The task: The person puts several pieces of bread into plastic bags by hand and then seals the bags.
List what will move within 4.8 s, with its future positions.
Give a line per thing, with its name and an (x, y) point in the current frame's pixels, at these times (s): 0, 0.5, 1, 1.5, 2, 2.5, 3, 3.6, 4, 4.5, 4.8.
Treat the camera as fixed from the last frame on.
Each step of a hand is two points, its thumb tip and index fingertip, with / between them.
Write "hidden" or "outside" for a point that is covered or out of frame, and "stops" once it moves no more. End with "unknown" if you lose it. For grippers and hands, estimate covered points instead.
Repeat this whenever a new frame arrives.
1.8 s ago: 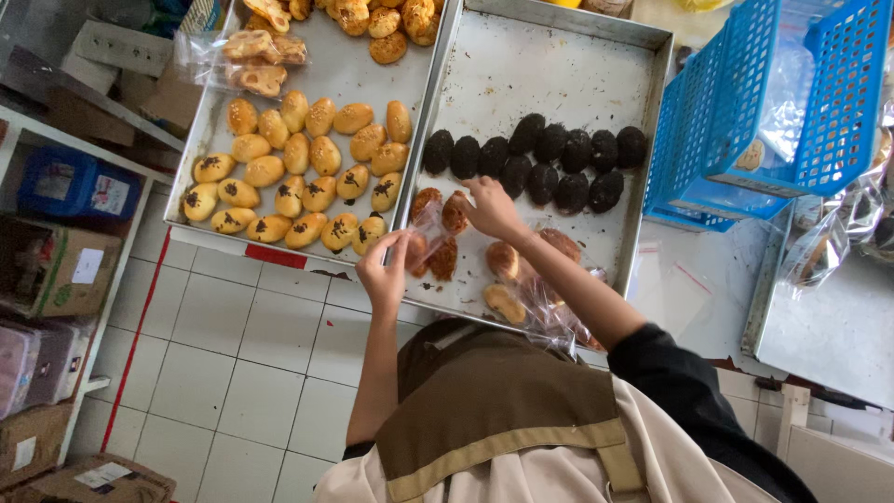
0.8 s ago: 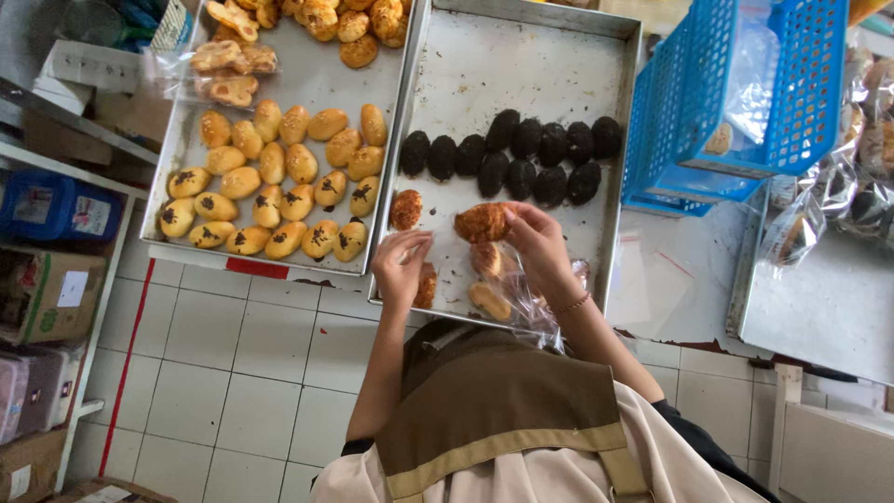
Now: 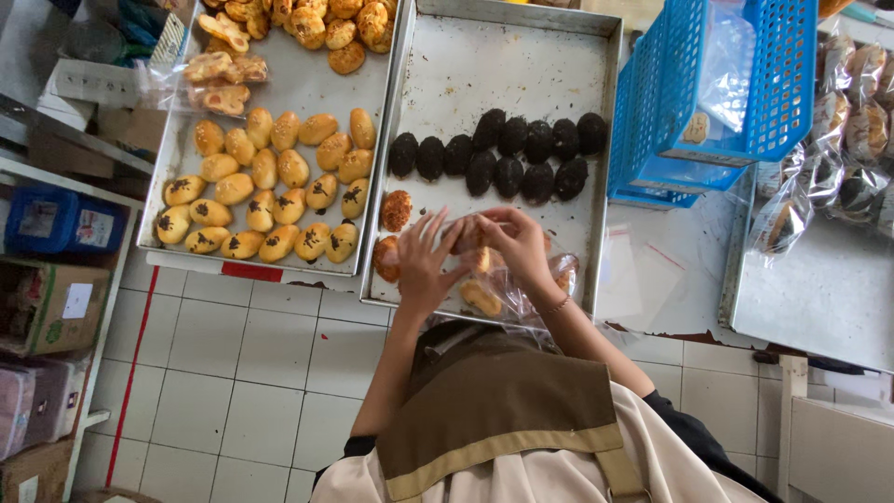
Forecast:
reddish-brown topped bun: (468, 235) (464, 238) (466, 237) (530, 239) (553, 250) stops
clear plastic bag: (465, 236) (464, 242) (466, 241) (529, 241) (552, 255) stops
clear plastic bag: (657, 275) (657, 275) (657, 275) (657, 275) (657, 275) (657, 275) (661, 292) (738, 270) (713, 278) (720, 300) (693, 283)
left hand: (465, 258)/(453, 225) (442, 232)/(457, 215) (441, 231)/(454, 218) (470, 233)/(486, 207) (427, 353)/(431, 353) (359, 343)/(343, 339) (519, 303)/(509, 286) (646, 253)/(642, 245) (626, 252)/(617, 240) (655, 250)/(656, 247) (614, 239)/(613, 240)
right hand: (485, 222)/(482, 215) (485, 221)/(475, 214) (496, 247)/(484, 216) (555, 254)/(542, 216) (592, 370)/(609, 356) (631, 342)/(645, 326) (654, 266)/(658, 269) (710, 261)/(737, 231) (709, 287)/(706, 288) (690, 284)/(682, 283) (676, 261)/(704, 245)

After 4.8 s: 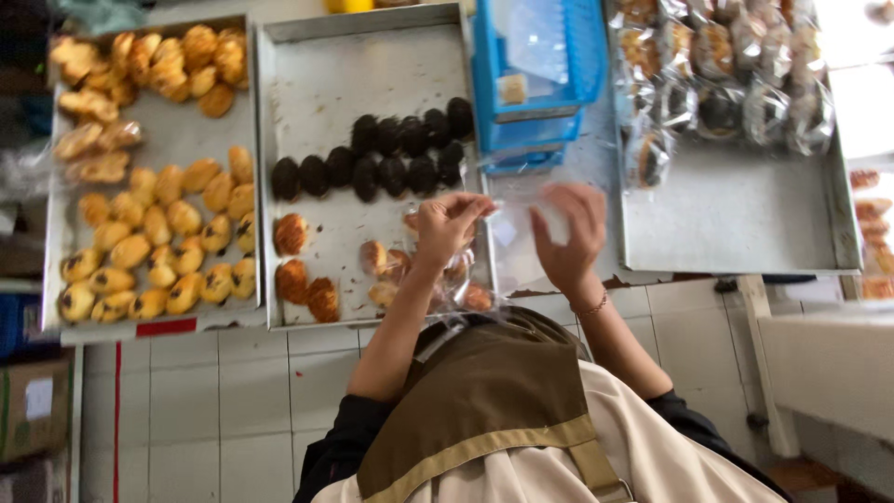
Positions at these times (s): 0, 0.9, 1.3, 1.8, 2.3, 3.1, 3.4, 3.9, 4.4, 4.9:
reddish-brown topped bun: (323, 299) (323, 299) (323, 299) (312, 242) (320, 223) (317, 237) (314, 238) (350, 244) (338, 242) (349, 244)
clear plastic bag: (510, 219) (274, 256) (205, 254) (226, 246) (290, 227) (306, 240) (303, 241) (342, 246) (333, 244) (348, 247)
left hand: (483, 200)/(485, 200) (321, 252)/(331, 240) (238, 259)/(238, 251) (254, 253)/(255, 248) (318, 249)/(298, 228) (313, 229)/(330, 218) (301, 231)/(313, 218) (312, 239)/(327, 226) (301, 248)/(312, 238) (346, 274)/(333, 254)
right hand: (524, 205)/(537, 183) (330, 275)/(323, 268) (320, 255)/(329, 247) (334, 223)/(334, 226) (339, 197)/(344, 198) (318, 225)/(317, 210) (324, 232)/(316, 217) (331, 256)/(334, 224) (378, 253)/(353, 248) (513, 230)/(540, 217)

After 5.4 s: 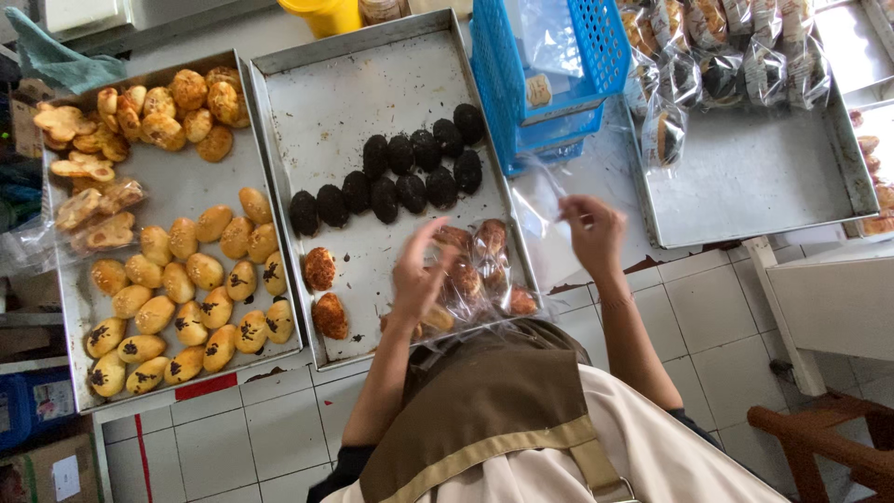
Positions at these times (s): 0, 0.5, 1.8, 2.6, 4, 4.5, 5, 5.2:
reddish-brown topped bun: (330, 316) (330, 316) (330, 316) (330, 316) (367, 259) (349, 271) (370, 270) (369, 280)
clear plastic bag: (539, 198) (458, 189) (348, 263) (288, 307) (367, 258) (365, 273) stops
left hand: (448, 251)/(443, 224) (406, 231)/(392, 209) (344, 280)/(348, 272) (266, 316)/(269, 312) (344, 284)/(330, 271) (342, 284)/(343, 257) (335, 283)/(357, 254) (326, 280)/(356, 248)
right hand: (569, 202)/(564, 204) (525, 203)/(511, 207) (370, 308)/(349, 288) (343, 275)/(341, 267) (370, 256)/(374, 244) (367, 273)/(364, 254) (373, 263)/(363, 247) (368, 276)/(358, 262)

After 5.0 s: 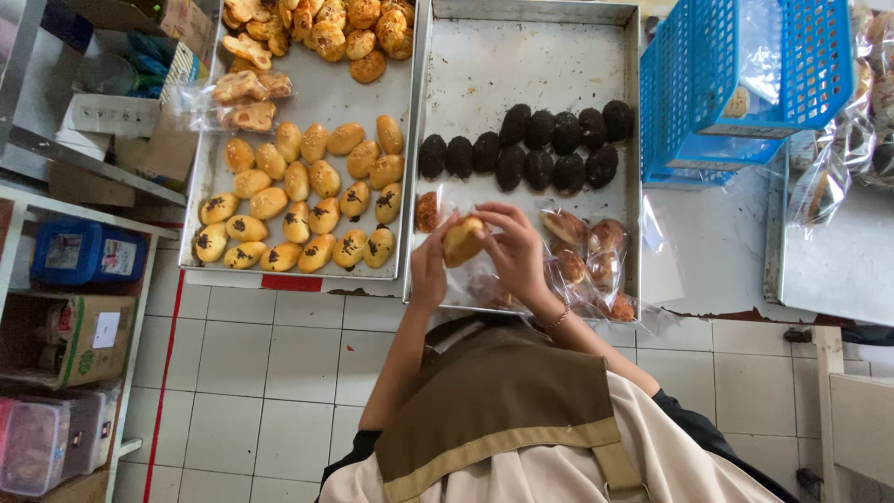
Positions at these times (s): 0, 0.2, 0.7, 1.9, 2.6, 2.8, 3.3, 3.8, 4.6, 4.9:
reddish-brown topped bun: (462, 240) (460, 249) (445, 242) (476, 292) stops
reddish-brown topped bun: (427, 211) (427, 211) (427, 211) (427, 211) (431, 208) (433, 211) (442, 221) (486, 235) (501, 224) (496, 233)
clear plastic bag: (458, 235) (458, 237) (445, 228) (476, 298) stops
clear plastic bag: hidden hidden hidden (412, 241) (400, 239) (399, 236) (403, 235) (463, 237) (499, 229) (496, 237)
left hand: (433, 240)/(456, 221) (432, 233)/(463, 215) (431, 238)/(455, 208) (398, 224)/(413, 225) (393, 239)/(394, 236) (378, 237)/(379, 232) (381, 231)/(381, 224) (448, 226)/(448, 222) (505, 243)/(496, 215) (488, 225)/(499, 219)
right hand: (477, 233)/(473, 215) (470, 243)/(468, 226) (460, 234)/(462, 222) (417, 245)/(414, 228) (437, 212)/(427, 203) (434, 193)/(438, 181) (449, 209)/(440, 207) (497, 220)/(492, 213) (520, 218)/(520, 209) (507, 216)/(509, 211)

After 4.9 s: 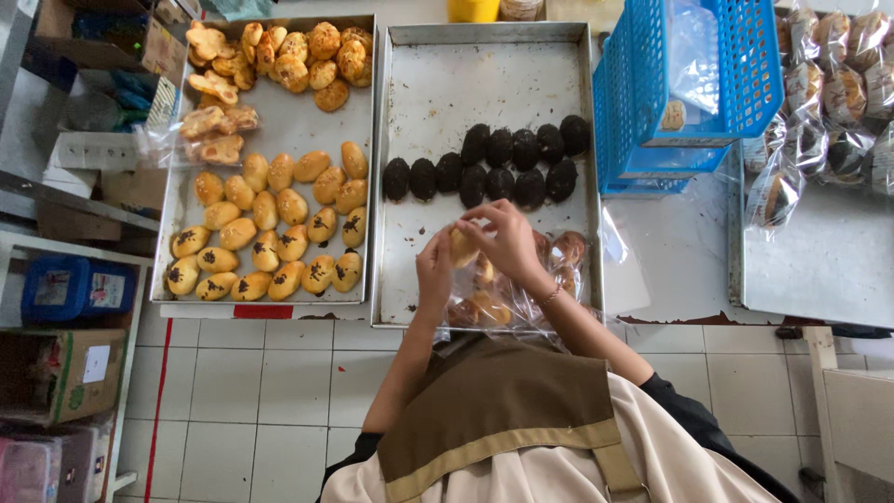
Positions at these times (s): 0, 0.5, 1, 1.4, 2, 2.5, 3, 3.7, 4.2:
reddish-brown topped bun: (464, 243) (466, 243) (459, 268) (441, 295) stops
clear plastic bag: (464, 247) (466, 247) (459, 270) (442, 301) stops
stack of clear plastic bags: (623, 267) (623, 267) (623, 267) (623, 267) (623, 267) (592, 283) (748, 296) (742, 255) (745, 253)
left hand: (449, 235)/(462, 229) (437, 239)/(453, 222) (436, 259)/(452, 241) (430, 267)/(431, 235) (493, 258)/(494, 233) (601, 254)/(598, 234) (643, 266)/(631, 261) (597, 237)/(618, 244) (619, 244)/(623, 239)
right hand: (464, 226)/(468, 221) (495, 235)/(480, 226) (488, 286)/(476, 258) (469, 292)/(458, 255) (595, 416)/(570, 377) (578, 293)/(596, 292) (734, 281)/(724, 269) (771, 229)/(757, 232) (764, 235)/(757, 231)

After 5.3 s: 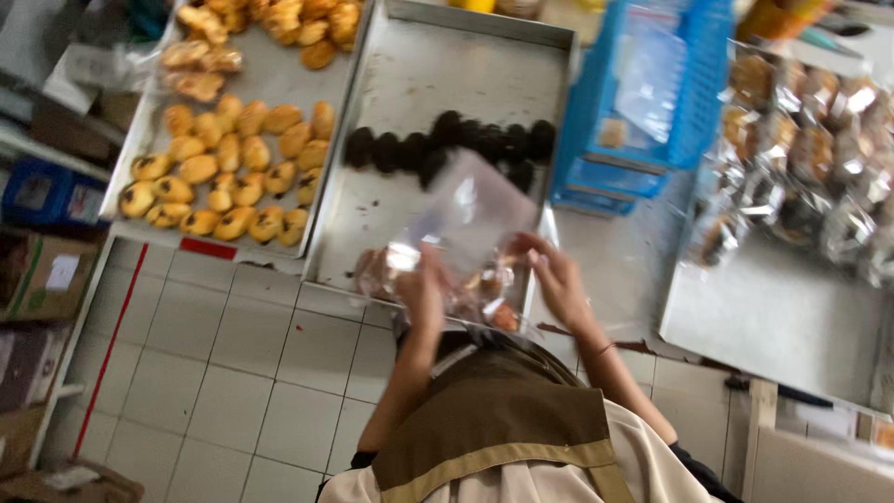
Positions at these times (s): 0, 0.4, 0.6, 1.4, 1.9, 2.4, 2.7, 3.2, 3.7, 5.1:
stack of clear plastic bags: (464, 217) (519, 249) (468, 253) (357, 222) (340, 244) (288, 188) (248, 192) (254, 245) (241, 246) (241, 246)
clear plastic bag: hidden hidden hidden hidden hidden hidden hidden hidden (188, 219) (148, 203)
left hand: (427, 248)/(441, 260) (355, 270)/(338, 253) (269, 274)/(249, 251) (151, 246)/(132, 205) (134, 226)/(114, 177) (47, 207)/(26, 144) (92, 188)/(61, 124) (232, 253)/(225, 250) (202, 247)/(180, 206) (177, 183)/(196, 193)
right hand: (530, 256)/(528, 240) (522, 259)/(514, 254) (481, 260)/(477, 253) (372, 236)/(371, 231) (357, 250)/(356, 246) (299, 198)/(305, 195) (258, 199)/(262, 208) (265, 244)/(286, 220) (201, 228)/(194, 221) (140, 174)/(136, 178)

